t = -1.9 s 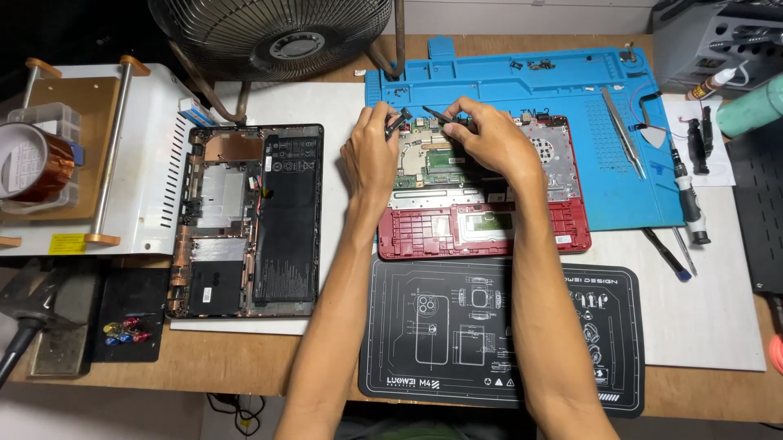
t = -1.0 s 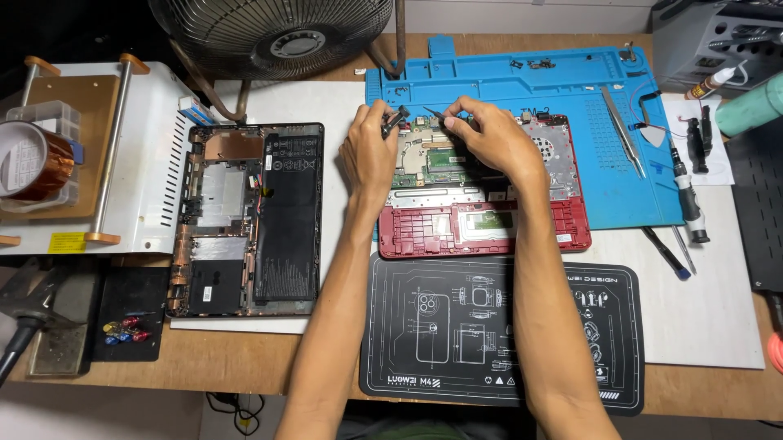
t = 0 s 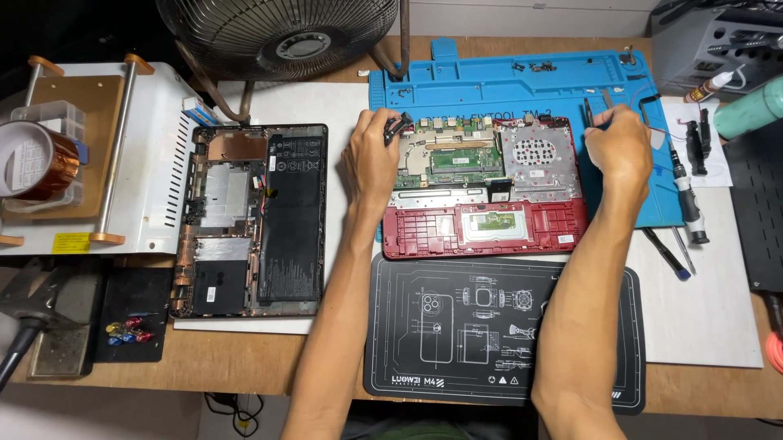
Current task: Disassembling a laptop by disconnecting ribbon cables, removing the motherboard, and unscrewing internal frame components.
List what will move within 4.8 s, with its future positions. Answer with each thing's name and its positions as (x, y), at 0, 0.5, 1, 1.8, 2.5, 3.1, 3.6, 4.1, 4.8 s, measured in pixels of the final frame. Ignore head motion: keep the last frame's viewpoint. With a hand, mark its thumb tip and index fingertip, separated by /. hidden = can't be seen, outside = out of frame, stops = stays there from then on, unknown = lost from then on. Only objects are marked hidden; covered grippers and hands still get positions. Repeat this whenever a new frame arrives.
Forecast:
black precision screwdriver with silver cap: (396, 127) (392, 129) (389, 128) (389, 129) (388, 132) (383, 132) stops
dark flat pry tool: (589, 117) (589, 147) stops
left hand: (397, 137)/(396, 119) (390, 131)/(396, 121) (387, 131)/(394, 120) (386, 129)/(393, 121) (389, 130)/(393, 122) (381, 128)/(387, 124) stops
right hand: (594, 130)/(596, 126) (423, 131)/(413, 129) (414, 135)/(401, 132) (420, 133)/(401, 123) (449, 119)/(434, 108) (534, 118)/(524, 112) (530, 134)/(524, 119) (531, 129)/(530, 116) (506, 141)/(510, 133)

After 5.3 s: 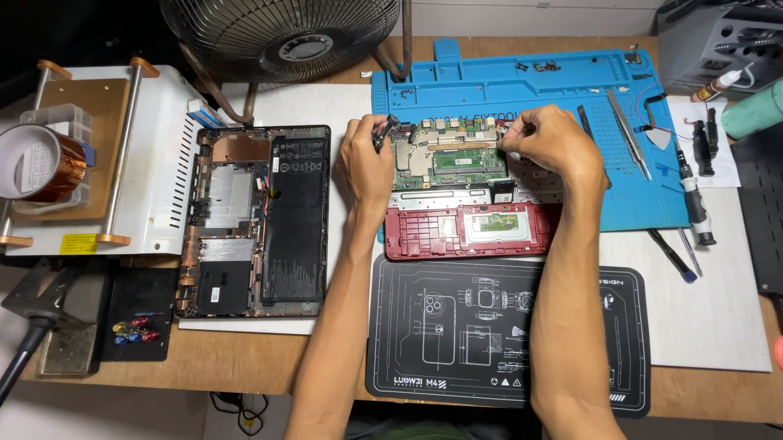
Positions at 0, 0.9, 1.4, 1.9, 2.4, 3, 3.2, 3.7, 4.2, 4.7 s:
black precision screwdriver with silver cap: (383, 132) (384, 132) (384, 133) (383, 132) (384, 132) (373, 130) stops
left hand: (378, 131)/(388, 125) (380, 132)/(388, 126) (380, 131)/(389, 126) (384, 135)/(386, 121) (384, 135)/(386, 122) (377, 127)/(379, 128) stops
right hand: (502, 150)/(511, 148) (517, 137)/(520, 126) (505, 128)/(511, 124) (507, 113)/(514, 117) (508, 109)/(516, 113) (510, 112)/(519, 116) (510, 99)/(520, 103) (505, 102)/(522, 99) (493, 115)/(518, 82) (497, 115)/(518, 85)

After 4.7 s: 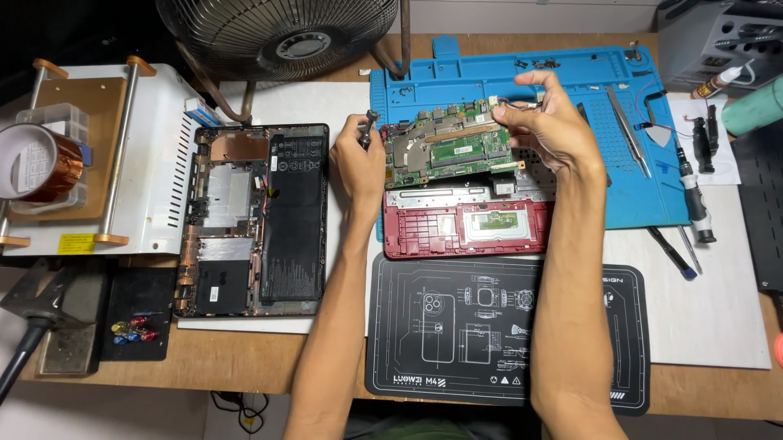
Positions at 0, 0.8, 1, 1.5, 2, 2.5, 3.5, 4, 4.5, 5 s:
green laptop motherboard: (451, 143) (481, 162) (488, 182) (495, 198) (487, 168) (483, 169) (475, 97) (471, 104) (452, 99) (445, 98)
black precision screwdriver with silver cap: (368, 128) (368, 128) (368, 128) (368, 128) (368, 128) (369, 128) (377, 134) (392, 139) (374, 133) (369, 133)
left hand: (371, 127)/(374, 129) (370, 127)/(374, 128) (366, 128)/(375, 126) (365, 129)/(375, 125) (369, 130)/(378, 125) (372, 128)/(374, 128) (386, 115)/(393, 113) (401, 119)/(395, 141) (378, 114)/(376, 135) (373, 115)/(372, 135)
right hand: (497, 112)/(517, 82) (518, 114)/(528, 92) (514, 128)/(518, 108) (509, 143)/(508, 125) (508, 118)/(501, 103) (512, 121)/(499, 86) (541, 72)/(546, 52) (530, 69)/(545, 46) (496, 92)/(507, 51) (481, 119)/(488, 34)

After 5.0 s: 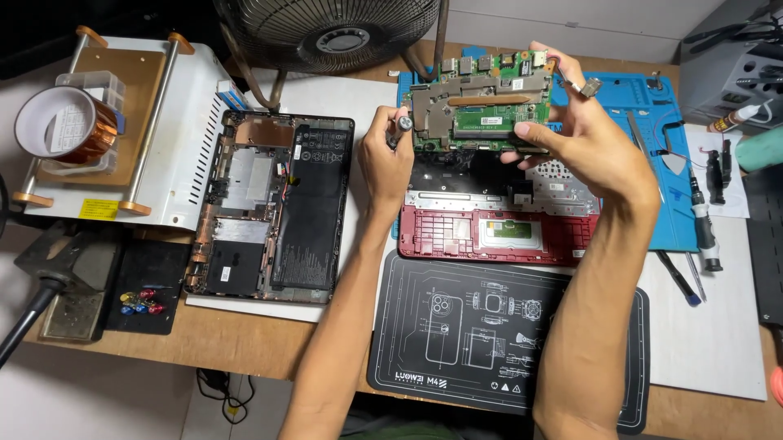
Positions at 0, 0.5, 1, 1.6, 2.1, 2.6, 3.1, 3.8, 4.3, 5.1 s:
green laptop motherboard: (480, 104) (481, 104) (471, 102) (433, 123) (409, 133) (440, 124) (404, 145) (245, 164) stops
black precision screwdriver with silver cap: (399, 131) (399, 130) (394, 129) (382, 128) (350, 139) (317, 150) (283, 163) (204, 245) (216, 242) (216, 238)
left hand: (405, 113)/(402, 133) (405, 112)/(400, 137) (400, 111)/(400, 135) (390, 109)/(394, 92) (369, 115)/(358, 81) (387, 123)/(391, 95) (294, 142)/(311, 135) (214, 225)/(186, 212) (228, 221)/(200, 206) (232, 219)/(205, 200)
right hand: (515, 126)/(531, 46) (514, 119)/(524, 49) (526, 103)/(513, 133) (486, 169)/(460, 111) (462, 195)/(425, 130) (482, 140)/(472, 91) (447, 148)/(425, 124) (274, 178)/(284, 164) stops

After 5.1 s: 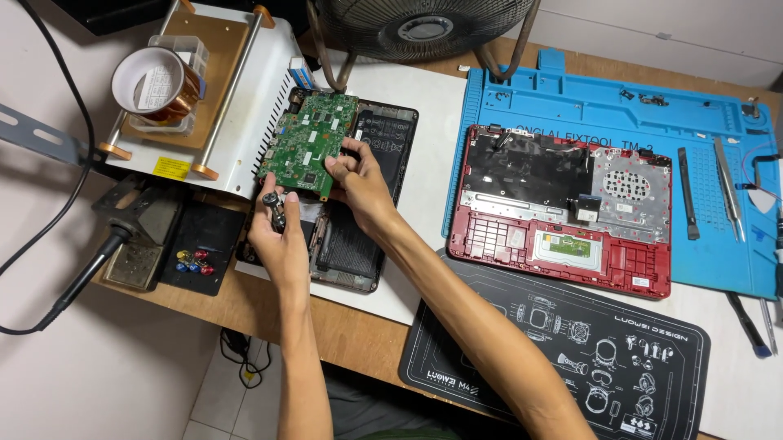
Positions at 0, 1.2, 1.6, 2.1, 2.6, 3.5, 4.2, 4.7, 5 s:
black precision screwdriver with silver cap: (275, 211) (273, 205) (259, 214) (263, 216) (262, 217) (286, 221) (358, 198) (603, 150) (676, 131)
left hand: (293, 195)/(270, 173) (290, 191)/(283, 183) (260, 214)/(252, 199) (262, 221)/(259, 214) (260, 223)/(256, 216) (274, 239)/(268, 217) (371, 188)/(366, 192) (608, 173)/(589, 163) (659, 160)/(673, 141)
right hand: (330, 159)/(339, 146) (313, 199)/(319, 184) (315, 205)/(318, 185) (312, 208)/(320, 186) (317, 202)/(320, 185) (316, 198)/(316, 180) (373, 190)/(375, 179) (624, 150)/(621, 148) (683, 136)/(679, 124)

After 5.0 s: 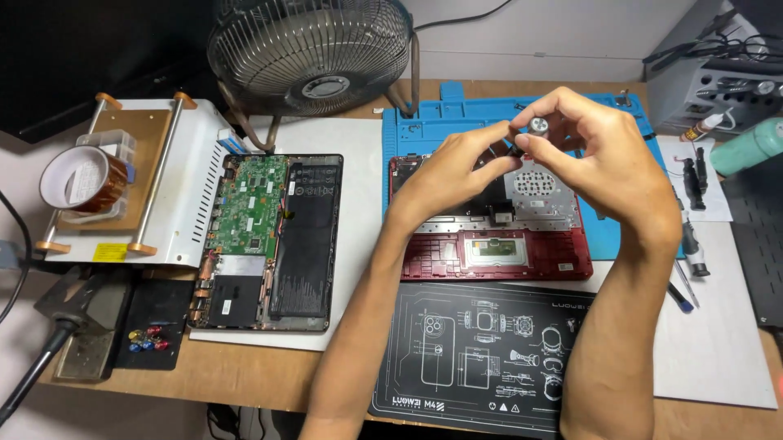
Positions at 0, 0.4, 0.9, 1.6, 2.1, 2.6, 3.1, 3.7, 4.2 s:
black precision screwdriver with silver cap: (521, 138) (527, 135) (453, 119) (496, 135) (522, 144) (556, 130) (582, 131) (580, 131) (573, 135)
left hand: (518, 163)/(527, 146) (511, 153)/(517, 147) (451, 137)/(446, 132) (491, 154)/(483, 149) (518, 172)/(509, 158) (509, 159)/(507, 147) (500, 153)/(497, 144) (502, 152)/(497, 143) (488, 142)/(486, 134)
right hand: (522, 142)/(518, 133) (518, 143)/(519, 137) (522, 142)/(522, 128) (516, 147)/(517, 134) (513, 148)/(521, 149) (551, 125)/(565, 130) (595, 111)/(601, 121) (591, 114)/(598, 121) (569, 122)/(594, 127)

